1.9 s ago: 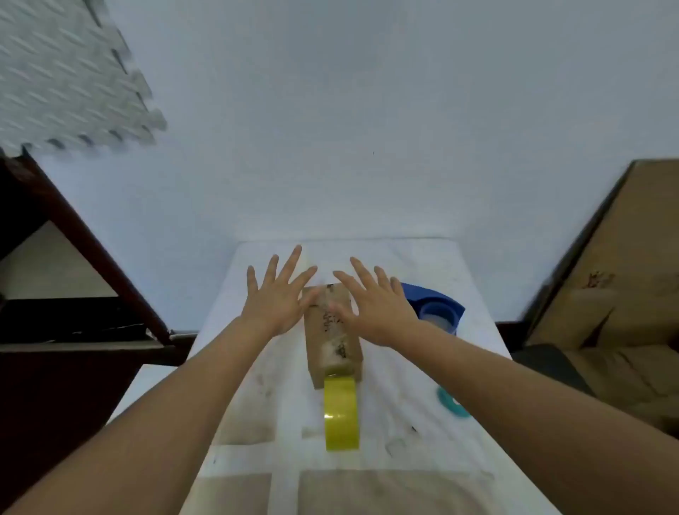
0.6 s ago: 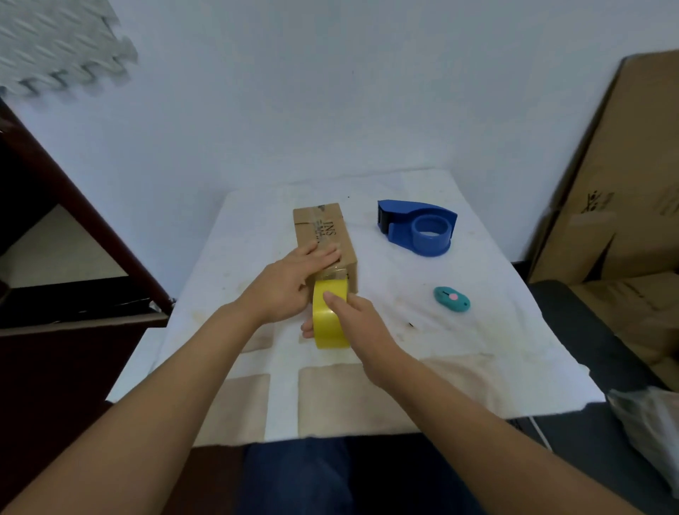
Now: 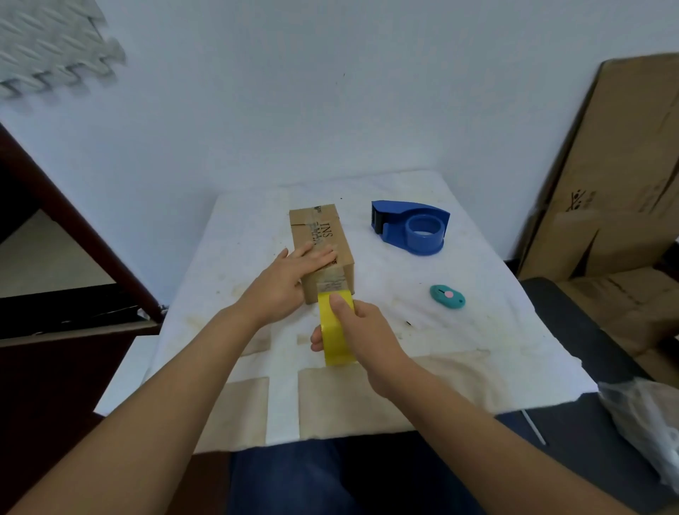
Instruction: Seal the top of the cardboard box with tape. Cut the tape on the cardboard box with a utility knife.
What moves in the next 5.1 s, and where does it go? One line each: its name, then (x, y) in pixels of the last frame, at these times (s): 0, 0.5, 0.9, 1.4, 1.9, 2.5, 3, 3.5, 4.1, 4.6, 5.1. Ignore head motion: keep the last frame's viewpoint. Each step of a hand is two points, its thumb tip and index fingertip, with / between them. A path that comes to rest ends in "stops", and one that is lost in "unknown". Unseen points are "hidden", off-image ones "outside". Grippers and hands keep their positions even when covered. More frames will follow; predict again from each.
small cardboard box: (321, 248) (323, 249) (324, 249) (323, 246) (323, 245) (340, 257) (346, 253) stops
yellow tape roll: (337, 328) (336, 336) (330, 336) (330, 323) (342, 329) (342, 329) (342, 329) (343, 326) (346, 336) (342, 347) (343, 340)
small teal utility knife: (447, 296) (447, 296) (447, 296) (447, 296) (429, 286) (405, 272) (375, 242) (351, 243) stops
left hand: (291, 285)/(331, 248) (327, 261)/(338, 250) (336, 264)/(337, 255) (335, 275)/(335, 255) (334, 278)/(333, 255) (349, 289)/(350, 269) (355, 277)/(362, 264) (342, 272)/(349, 310) (354, 295)/(357, 325) (351, 301)/(352, 332) (351, 300)/(361, 308)
right hand: (333, 293)/(317, 312) (330, 293)/(317, 312) (339, 289)/(312, 314) (337, 278)/(322, 298) (436, 282)/(437, 266) (402, 256)/(403, 254) (373, 245)/(367, 235) (356, 256)/(345, 257) (342, 281)/(342, 262) stops

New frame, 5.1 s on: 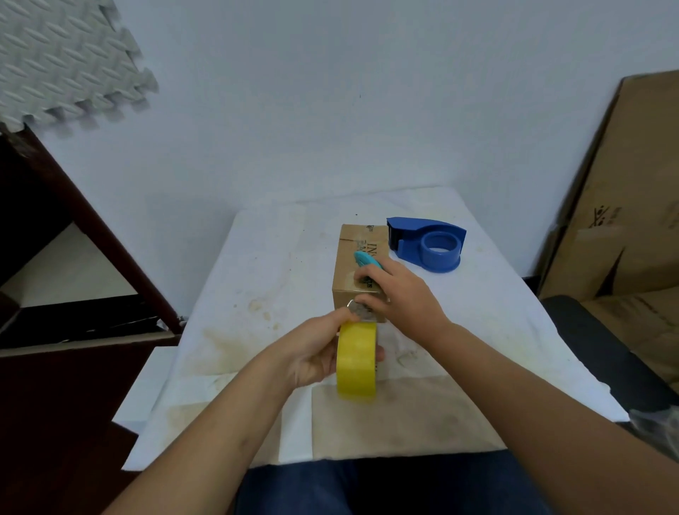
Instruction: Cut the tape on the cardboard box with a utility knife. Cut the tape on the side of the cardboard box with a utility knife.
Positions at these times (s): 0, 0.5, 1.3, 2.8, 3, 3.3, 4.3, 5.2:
yellow tape roll: (358, 360) (355, 361) (355, 366) (353, 364) (353, 364) (350, 366) (408, 345) (495, 308)
small teal utility knife: (368, 261) (380, 246) (399, 280) (370, 309) (370, 308) (372, 307) (456, 295) (504, 259)
left hand: (366, 318)/(375, 326) (366, 323)/(378, 323) (362, 321)/(373, 323) (362, 321)/(374, 324) (360, 322)/(374, 323) (362, 322)/(373, 328) (406, 310)/(416, 305) (394, 268)/(413, 257)
right hand: (356, 296)/(358, 277) (373, 263)/(366, 259) (392, 272)/(387, 282) (360, 309)/(362, 299) (364, 305)/(364, 297) (364, 306)/(370, 301) (437, 285)/(430, 272) (483, 274)/(486, 281)

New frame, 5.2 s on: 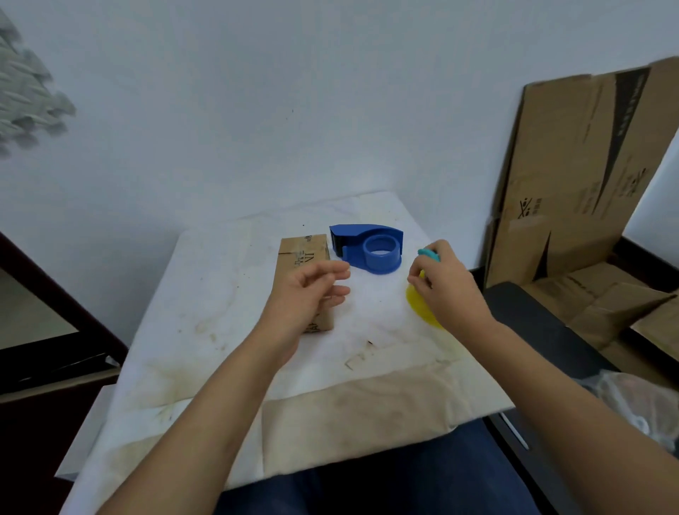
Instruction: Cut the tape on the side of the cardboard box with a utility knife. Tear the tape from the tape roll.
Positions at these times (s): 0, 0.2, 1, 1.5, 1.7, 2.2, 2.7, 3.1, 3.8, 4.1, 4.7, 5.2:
small cardboard box: (303, 276) (303, 276) (306, 285) (306, 282) (307, 283) (306, 281) (305, 279) (307, 279) (280, 271) stops
yellow tape roll: (426, 303) (430, 305) (420, 299) (420, 299) (420, 299) (420, 299) (420, 299) (420, 299) (414, 300) (416, 297) (385, 298) (377, 318)
small teal utility knife: (429, 256) (399, 273) (373, 305) (365, 325) (373, 303) (363, 292) (344, 271) (348, 277) (417, 291) (413, 295) (405, 304) (397, 299)
left hand: (330, 275)/(346, 263) (290, 266)/(311, 263) (304, 281)/(315, 259) (320, 299)/(333, 280) (325, 298)/(332, 281) (327, 314)/(331, 281) (322, 327)/(323, 273) (322, 326)/(326, 274) (311, 292)/(322, 248) (361, 302)/(367, 267) (362, 284)/(368, 280) (370, 288)/(368, 290)
right hand: (416, 272)/(419, 278) (394, 291)/(399, 294) (356, 300)/(347, 296) (346, 318)/(345, 316) (358, 299)/(346, 298) (341, 288)/(342, 277) (314, 312)/(324, 265) (332, 321)/(327, 265) (393, 296)/(403, 296) (412, 313)/(405, 301) (392, 317)/(385, 300) (370, 296)/(377, 271)

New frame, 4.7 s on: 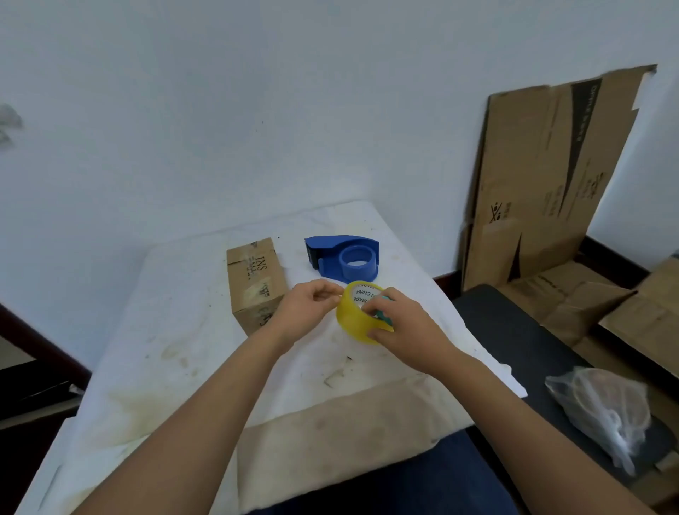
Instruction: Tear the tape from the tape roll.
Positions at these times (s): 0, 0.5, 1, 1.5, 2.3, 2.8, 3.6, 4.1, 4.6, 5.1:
yellow tape roll: (363, 311) (354, 334) (348, 348) (345, 354) (348, 354) stops
small teal utility knife: (383, 316) (374, 313) (367, 327) (372, 336) (380, 317) (378, 311) (380, 305) (377, 309) stops
left hand: (339, 298)/(345, 293) (346, 303)/(344, 305) (352, 307)/(350, 304) (340, 318)/(342, 317) (353, 311)/(351, 313) (343, 310)/(350, 299) (336, 319)/(340, 310) (335, 321)/(339, 300) stops
right hand: (370, 331)/(362, 313) (346, 311)/(353, 285) (340, 324)/(347, 304) (338, 334)/(347, 306) (344, 321)/(351, 305) (350, 314)/(349, 291) (357, 306)/(356, 291) (354, 308)/(352, 295) (354, 312)/(346, 304) (359, 312)/(347, 301)

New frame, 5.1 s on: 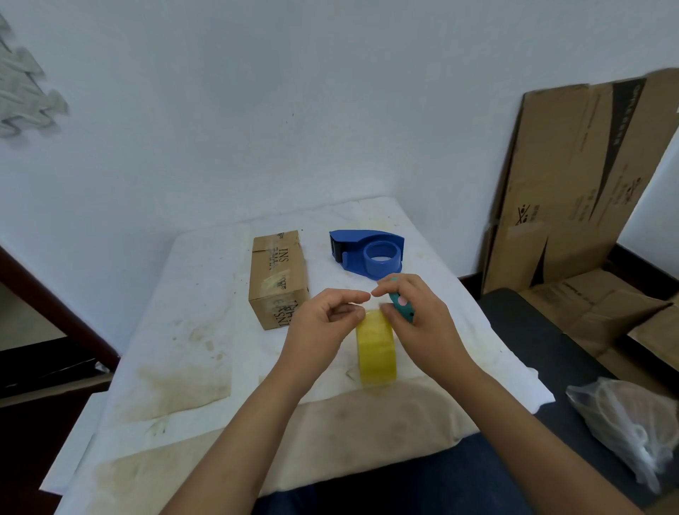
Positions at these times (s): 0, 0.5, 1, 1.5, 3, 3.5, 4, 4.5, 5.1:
yellow tape roll: (376, 346) (372, 350) (374, 351) (374, 353) (375, 353) (375, 350) (365, 349) (377, 357) (424, 296)
small teal utility knife: (402, 306) (407, 302) (405, 307) (412, 303) (406, 301) (405, 329) (389, 343) (405, 346) (410, 290)
left hand: (362, 309)/(369, 292) (361, 309)/(372, 294) (362, 314)/(371, 297) (364, 314)/(373, 297) (365, 314)/(373, 311) (358, 316)/(367, 311) (342, 321)/(349, 311) (368, 337)/(361, 316) (341, 307)/(362, 296)
right hand: (385, 305)/(374, 294) (380, 303)/(378, 282) (378, 307)/(375, 294) (385, 305)/(383, 291) (379, 314)/(375, 314) (368, 320)/(382, 323) (356, 340)/(362, 337) (374, 328)/(373, 337) (401, 312)/(403, 305)

